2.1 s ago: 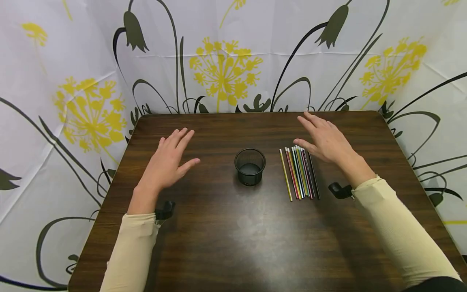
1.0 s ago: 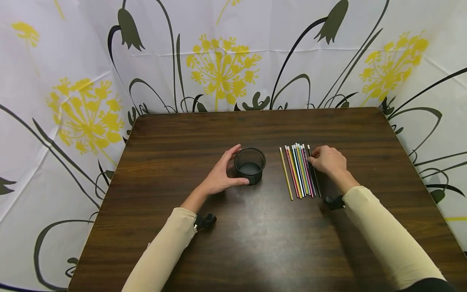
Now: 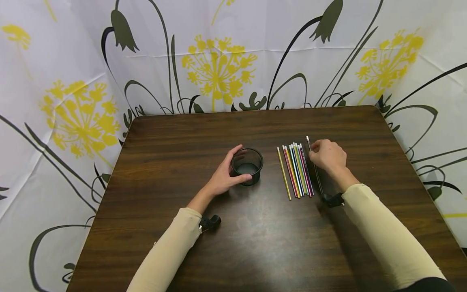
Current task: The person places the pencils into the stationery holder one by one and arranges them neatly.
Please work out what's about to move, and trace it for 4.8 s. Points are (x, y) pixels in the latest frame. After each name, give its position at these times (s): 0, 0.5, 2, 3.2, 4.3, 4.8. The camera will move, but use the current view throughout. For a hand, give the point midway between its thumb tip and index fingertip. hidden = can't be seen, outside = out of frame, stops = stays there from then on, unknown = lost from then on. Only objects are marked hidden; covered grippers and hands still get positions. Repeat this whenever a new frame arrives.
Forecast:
black pencil: (315, 166) (300, 142) (250, 158) (248, 152) stops
right hand: (302, 150) (289, 126) (241, 153) (238, 146) (278, 144) (295, 155)

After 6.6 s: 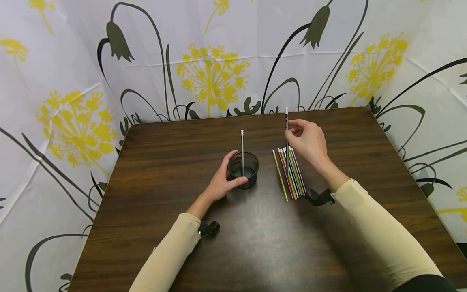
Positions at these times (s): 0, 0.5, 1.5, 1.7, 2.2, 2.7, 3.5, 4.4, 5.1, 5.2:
dark purple pencil: (287, 142) (258, 144) (249, 161) (248, 161) (247, 158) stops
right hand: (278, 128) (250, 137) (239, 156) (240, 158) (238, 155) (236, 150) (236, 147) (284, 156) (289, 161) (289, 161)

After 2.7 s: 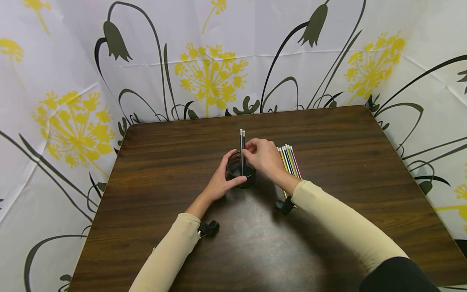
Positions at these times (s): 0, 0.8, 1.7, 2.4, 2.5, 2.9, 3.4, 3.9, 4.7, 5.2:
red pencil: (298, 170) (298, 170) (298, 170) (300, 173) (300, 173) (301, 173) (303, 173) (298, 158) (258, 142) (252, 150)
right hand: (235, 149) (235, 147) (283, 155) (288, 159) (288, 160) (288, 160) (289, 160) (285, 144) (249, 132) (242, 145)

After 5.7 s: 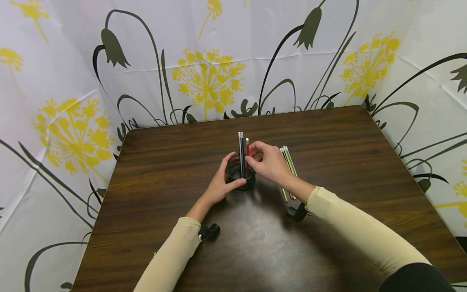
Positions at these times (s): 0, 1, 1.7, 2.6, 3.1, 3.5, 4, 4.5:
teal pencil: (293, 168) (293, 168) (293, 168) (293, 168) (296, 172) (297, 172) (298, 173) (292, 155)
right hand: (238, 155) (236, 150) (236, 149) (279, 152) (282, 161) (285, 162) (285, 162) (278, 142)

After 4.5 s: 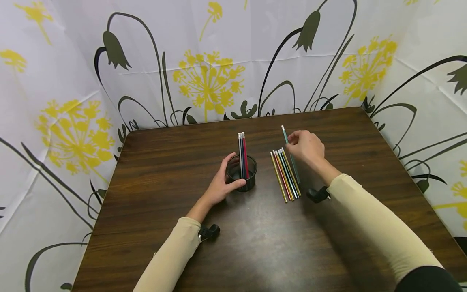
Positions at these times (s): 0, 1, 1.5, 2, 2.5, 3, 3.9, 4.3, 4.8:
teal pencil: (291, 156) (242, 155) (239, 160) (239, 162) (240, 157) stops
right hand: (278, 143) (234, 150) (231, 156) (230, 159) (230, 155) (229, 153) (233, 149) (270, 145) (279, 160)

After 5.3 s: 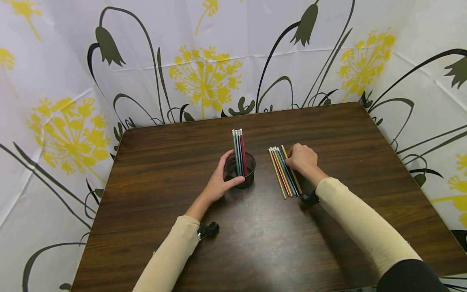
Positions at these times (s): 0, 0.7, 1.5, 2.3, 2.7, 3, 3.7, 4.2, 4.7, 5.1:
yellow pencil: (292, 170) (280, 144) (249, 148) (248, 155) stops
right hand: (279, 159) (269, 132) (241, 143) (238, 151) (238, 149) (238, 149) (237, 148) (261, 145) (274, 160) (277, 160)

